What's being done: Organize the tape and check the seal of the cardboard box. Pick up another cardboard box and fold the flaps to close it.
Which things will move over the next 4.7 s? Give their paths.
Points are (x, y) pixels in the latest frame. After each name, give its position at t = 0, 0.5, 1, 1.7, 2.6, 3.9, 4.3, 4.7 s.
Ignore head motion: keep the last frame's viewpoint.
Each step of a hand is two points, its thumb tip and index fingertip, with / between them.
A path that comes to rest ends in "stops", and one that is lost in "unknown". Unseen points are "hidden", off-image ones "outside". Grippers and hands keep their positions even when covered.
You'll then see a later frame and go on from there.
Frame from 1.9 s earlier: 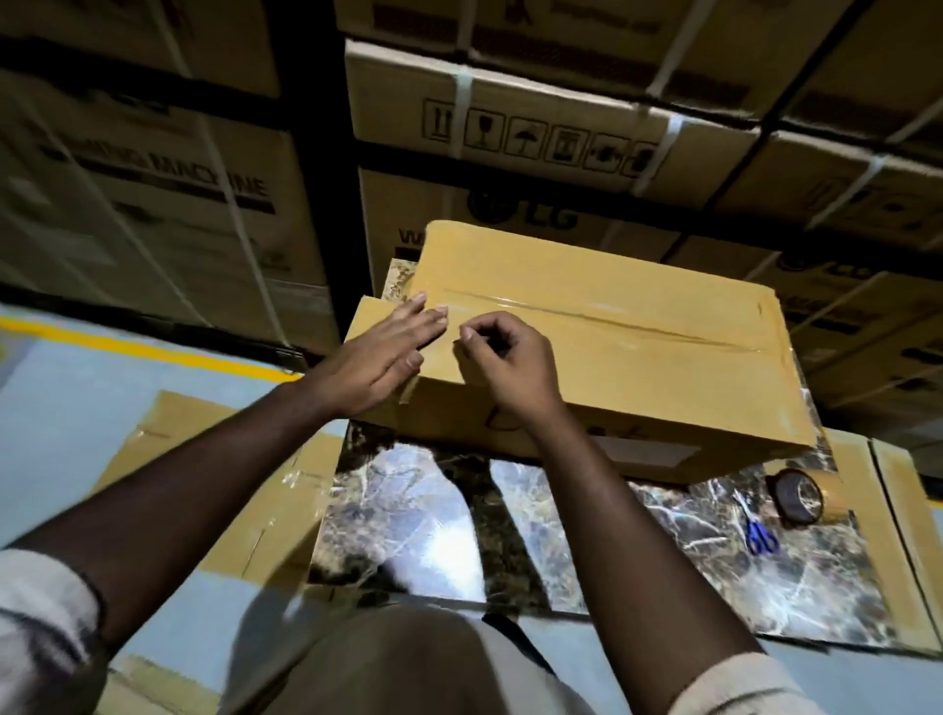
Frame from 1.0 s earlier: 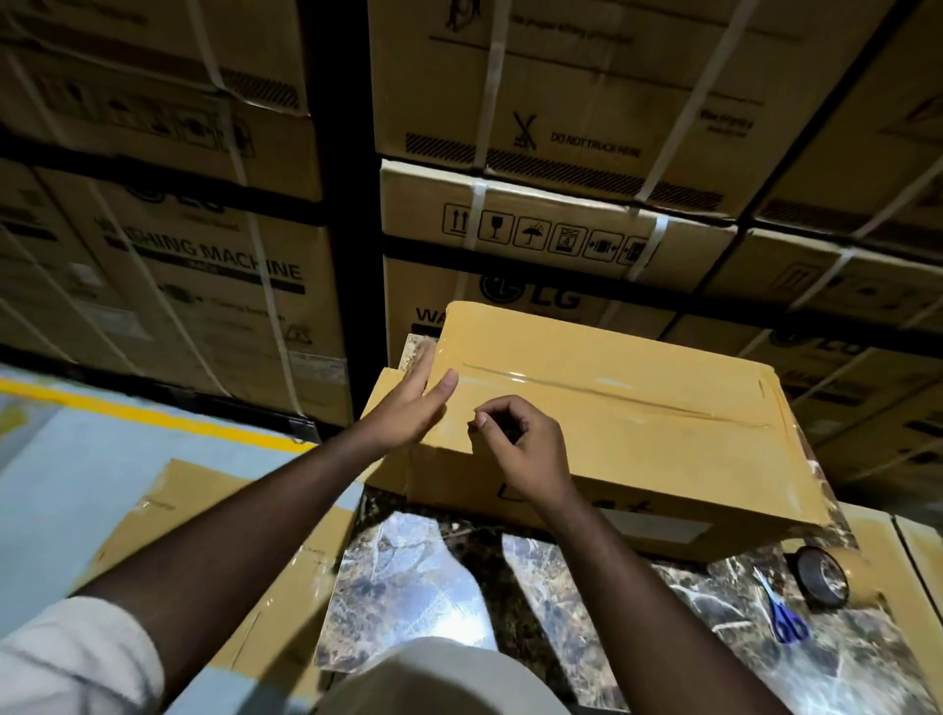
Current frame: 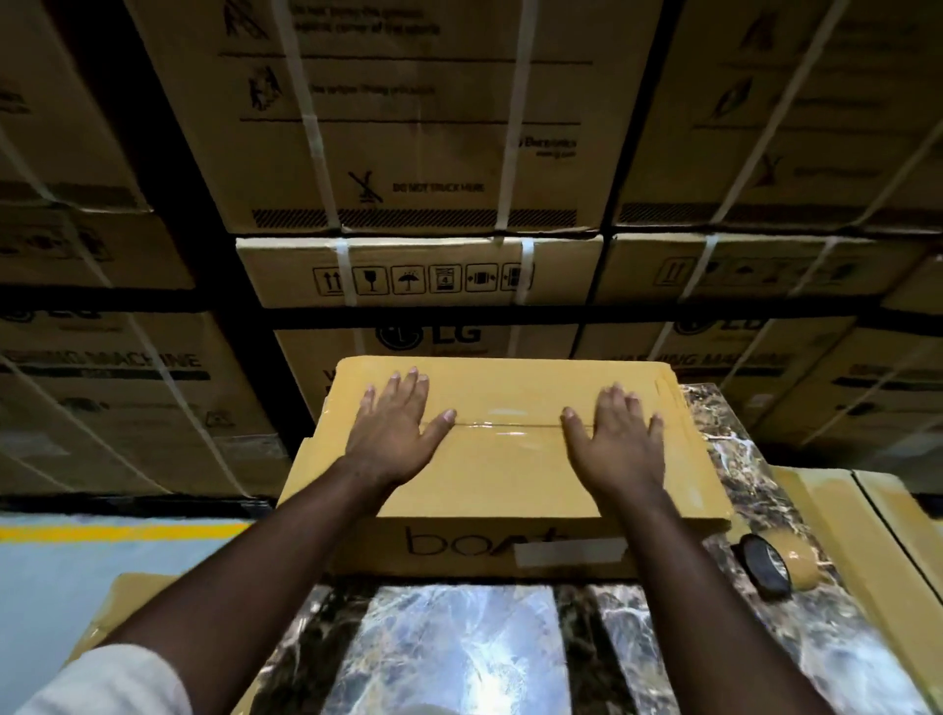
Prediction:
boAt cardboard box: (508, 464) (508, 464) (503, 456) (486, 456) (475, 466) (468, 456) (468, 458) (469, 449)
left hand: (449, 412)/(421, 374) (434, 366)/(380, 352) (372, 344)/(325, 373) (310, 538)/(272, 478) (237, 466)/(226, 450) (270, 445)/(270, 359) (275, 421)/(270, 344) (378, 453)/(357, 385)
right hand: (574, 409)/(611, 386) (609, 351)/(646, 337) (636, 330)/(666, 348) (657, 537)/(685, 513) (435, 424)/(462, 409) (393, 375)/(404, 346) (426, 333)/(428, 329) (434, 322)/(452, 261)

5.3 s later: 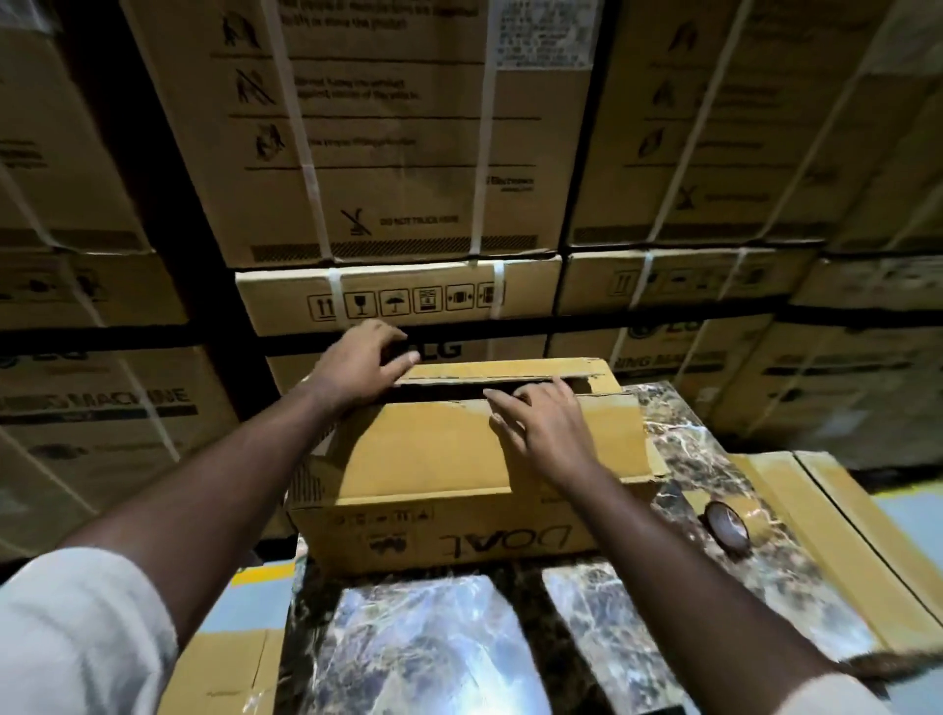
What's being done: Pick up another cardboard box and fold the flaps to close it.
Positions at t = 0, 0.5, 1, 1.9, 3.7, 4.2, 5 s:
boAt cardboard box: (471, 464) (476, 460) (487, 438) (539, 499) outside (905, 510) (887, 501)
left hand: (417, 351)/(404, 341) (441, 417)/(408, 394) (474, 400)/(430, 377) (556, 450)/(473, 422) outside outside/(901, 496) outside
right hand: (499, 416)/(491, 390) (522, 475)/(522, 428) (550, 436)/(548, 408) (616, 483)/(680, 439) outside outside outside

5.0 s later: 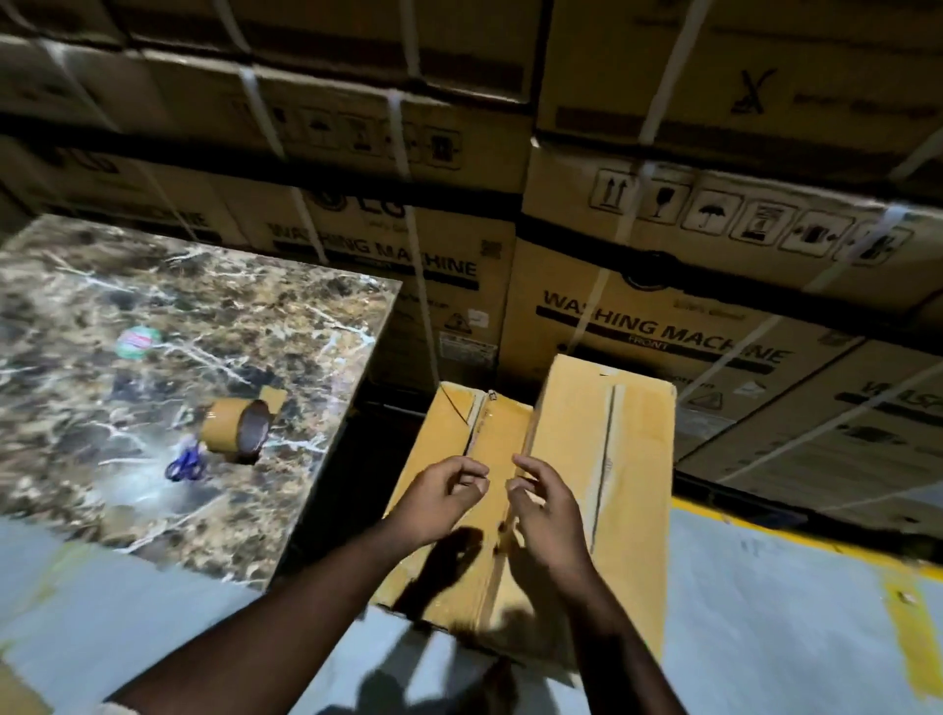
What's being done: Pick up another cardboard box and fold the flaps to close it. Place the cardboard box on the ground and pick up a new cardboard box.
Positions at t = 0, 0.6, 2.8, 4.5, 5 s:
Crompton cardboard box: outside outside (23, 431) outside outside
left hand: (486, 488)/(489, 479) outside unknown
right hand: (512, 484)/(509, 461) outside (55, 493)/(74, 511) outside unknown

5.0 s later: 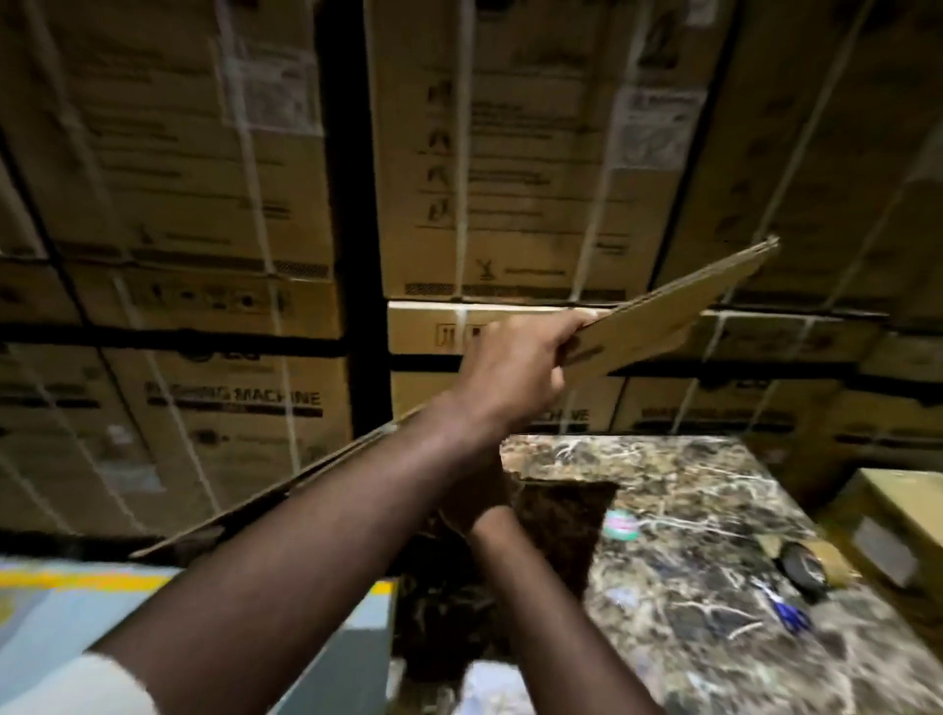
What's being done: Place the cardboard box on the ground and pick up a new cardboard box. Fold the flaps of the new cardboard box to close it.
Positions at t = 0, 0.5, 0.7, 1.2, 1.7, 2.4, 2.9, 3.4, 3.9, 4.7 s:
Crompton cardboard box: (486, 398) (658, 430) (639, 428) (625, 429) (624, 426) (644, 454) (618, 447) (625, 455) (596, 483) (595, 475)
left hand: (558, 360)/(597, 313) (676, 384)/(669, 373) (607, 419)/(604, 403) (601, 403)/(618, 392) (597, 368)/(603, 344) (549, 392)/(548, 358) (407, 426)/(378, 414) (499, 441)/(486, 433) (492, 436)/(489, 420) (563, 428)/(526, 444)

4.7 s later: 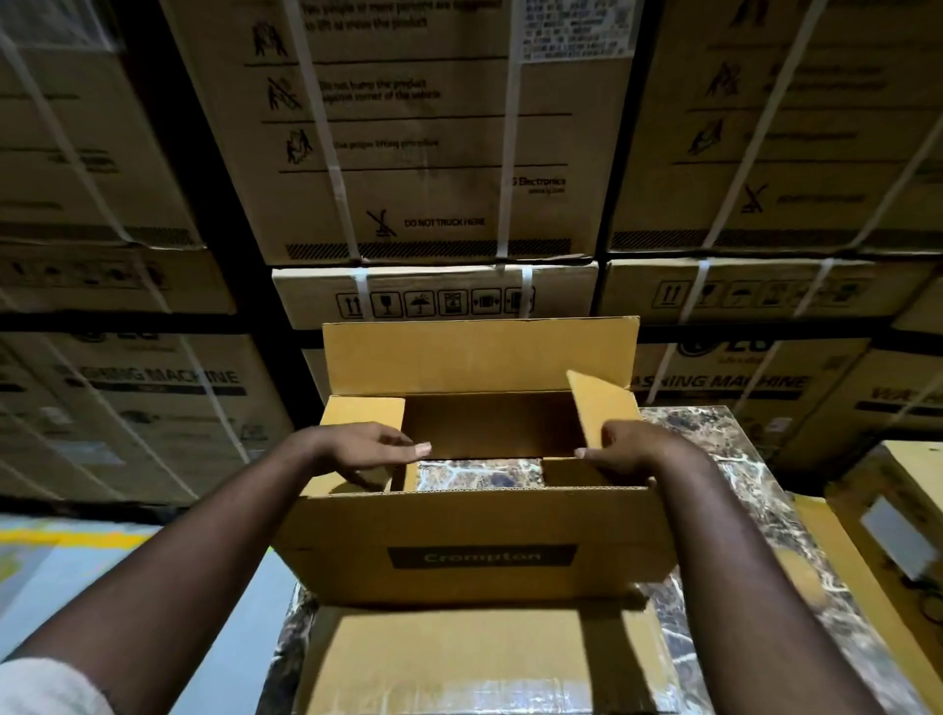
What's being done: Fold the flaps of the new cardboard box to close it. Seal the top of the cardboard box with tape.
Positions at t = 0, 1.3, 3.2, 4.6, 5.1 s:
Crompton cardboard box: (479, 501) (489, 513) (500, 507) stops
brown packing tape roll: (800, 579) (800, 579) (761, 597) (358, 429) (376, 445)
left hand: (436, 444)/(415, 450) (442, 418)/(442, 398) (666, 478)/(643, 440) (295, 421)/(301, 434) (297, 452)/(305, 462)
right hand: (576, 451)/(604, 454) (543, 456)/(543, 441) (755, 567)/(755, 566) (368, 446)/(378, 405) (388, 461)/(386, 415)

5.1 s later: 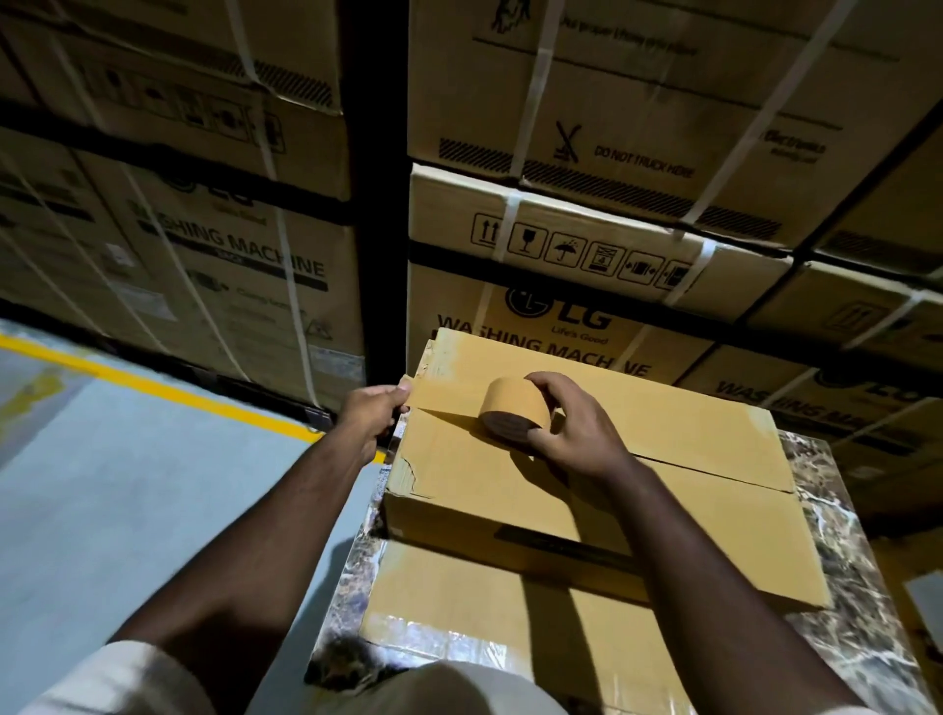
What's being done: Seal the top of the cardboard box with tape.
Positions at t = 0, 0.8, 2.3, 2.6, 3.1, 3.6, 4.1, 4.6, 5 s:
brown packing tape roll: (514, 411) (517, 406) (717, 457) (754, 463) (806, 485) (883, 509) (923, 526) (851, 543) (825, 537)
left hand: (406, 385)/(408, 396) (488, 413)/(465, 356) (637, 477)/(605, 411) (693, 498)/(648, 423) (734, 510)/(691, 435) (781, 525)/(735, 449) (779, 525)/(737, 451) (818, 573)/(778, 487) (814, 572)/(774, 488)
right hand: (521, 431)/(526, 379) (529, 434)/(548, 373) (693, 464)/(695, 408) (723, 477)/(725, 424) (777, 493)/(782, 435) (855, 524)/(867, 455) (905, 547)/(902, 478) (851, 532)/(828, 509) (827, 526)/(808, 515)

